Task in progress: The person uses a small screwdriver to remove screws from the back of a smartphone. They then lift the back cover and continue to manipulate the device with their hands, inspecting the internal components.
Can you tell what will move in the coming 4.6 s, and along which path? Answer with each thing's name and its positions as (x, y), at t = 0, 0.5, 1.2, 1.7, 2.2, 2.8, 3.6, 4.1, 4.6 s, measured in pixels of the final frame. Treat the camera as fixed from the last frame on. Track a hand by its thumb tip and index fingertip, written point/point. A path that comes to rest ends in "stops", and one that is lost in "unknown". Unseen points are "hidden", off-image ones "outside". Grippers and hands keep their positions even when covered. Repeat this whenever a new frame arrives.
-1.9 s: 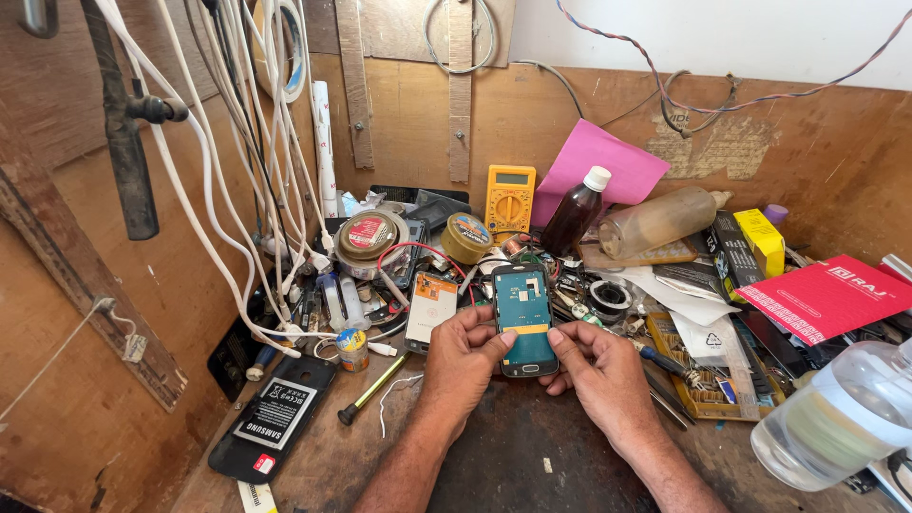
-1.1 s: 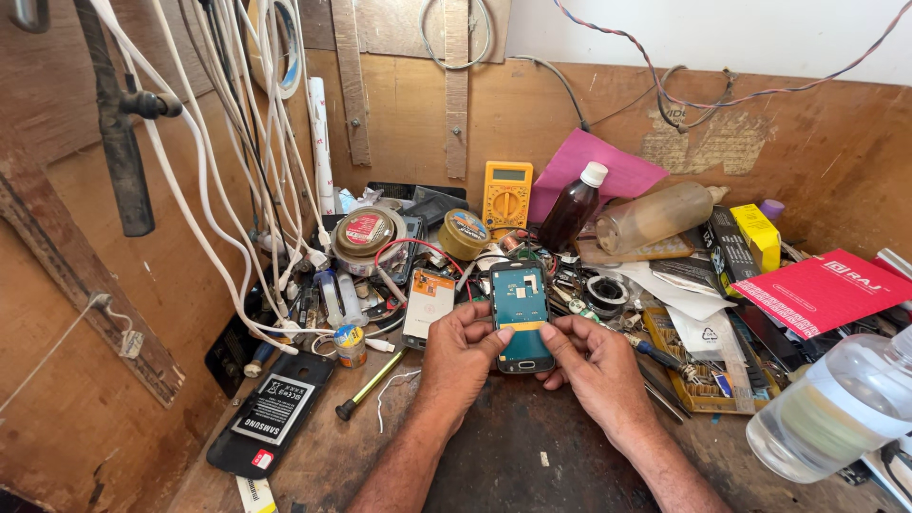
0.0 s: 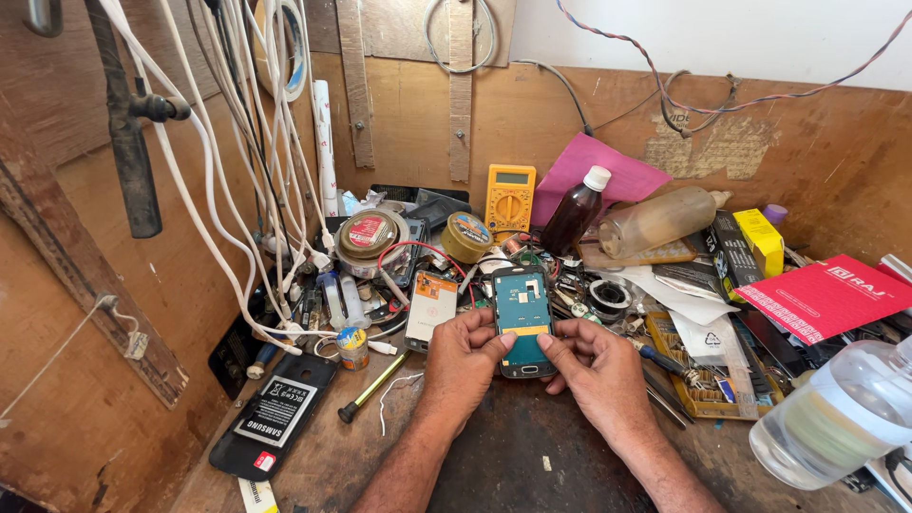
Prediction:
left hand: (513, 335)/(514, 316) (513, 340)/(490, 294) (512, 346)/(485, 289) (511, 345)/(484, 290) (513, 345)/(484, 291) (513, 333)/(510, 304) stops
right hand: (545, 339)/(543, 334) (549, 338)/(553, 299) (546, 340)/(551, 295) (548, 339)/(550, 297) (549, 340)/(549, 300) (549, 335)/(544, 322) stops

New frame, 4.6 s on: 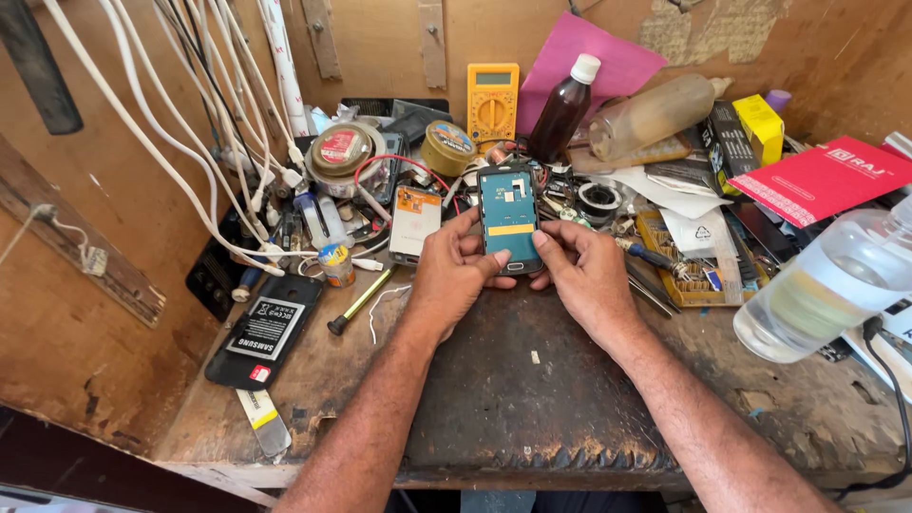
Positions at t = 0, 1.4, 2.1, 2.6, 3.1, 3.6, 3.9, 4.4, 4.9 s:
left hand: (505, 255)/(496, 207) (500, 256)/(485, 203) (510, 261)/(489, 206) (505, 265)/(489, 209) (505, 269)/(491, 208) (506, 268)/(492, 207) (504, 247)/(502, 212) (492, 236)/(504, 226) (488, 236)/(498, 223)

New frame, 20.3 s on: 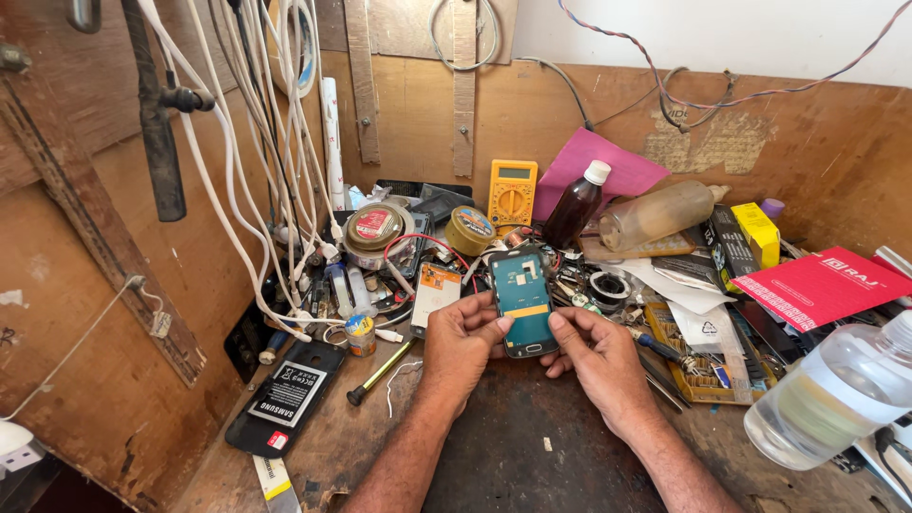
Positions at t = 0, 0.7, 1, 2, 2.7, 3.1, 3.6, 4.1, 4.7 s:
opened smartphone with teal interior and yellow strip: (523, 302) (524, 322) (523, 334) (532, 336) stops
left hand: (510, 319)/(508, 293) (503, 328)/(495, 303) (498, 323)/(496, 331) (494, 324)/(490, 294) (493, 328)/(494, 302) (493, 327)/(498, 308) (494, 330)/(499, 309) (499, 330)/(498, 306) (492, 319)/(493, 313)
right hand: (555, 320)/(542, 318) (553, 332)/(553, 330) (555, 341)/(556, 345) (567, 329)/(567, 328) (568, 325)/(567, 326) stops

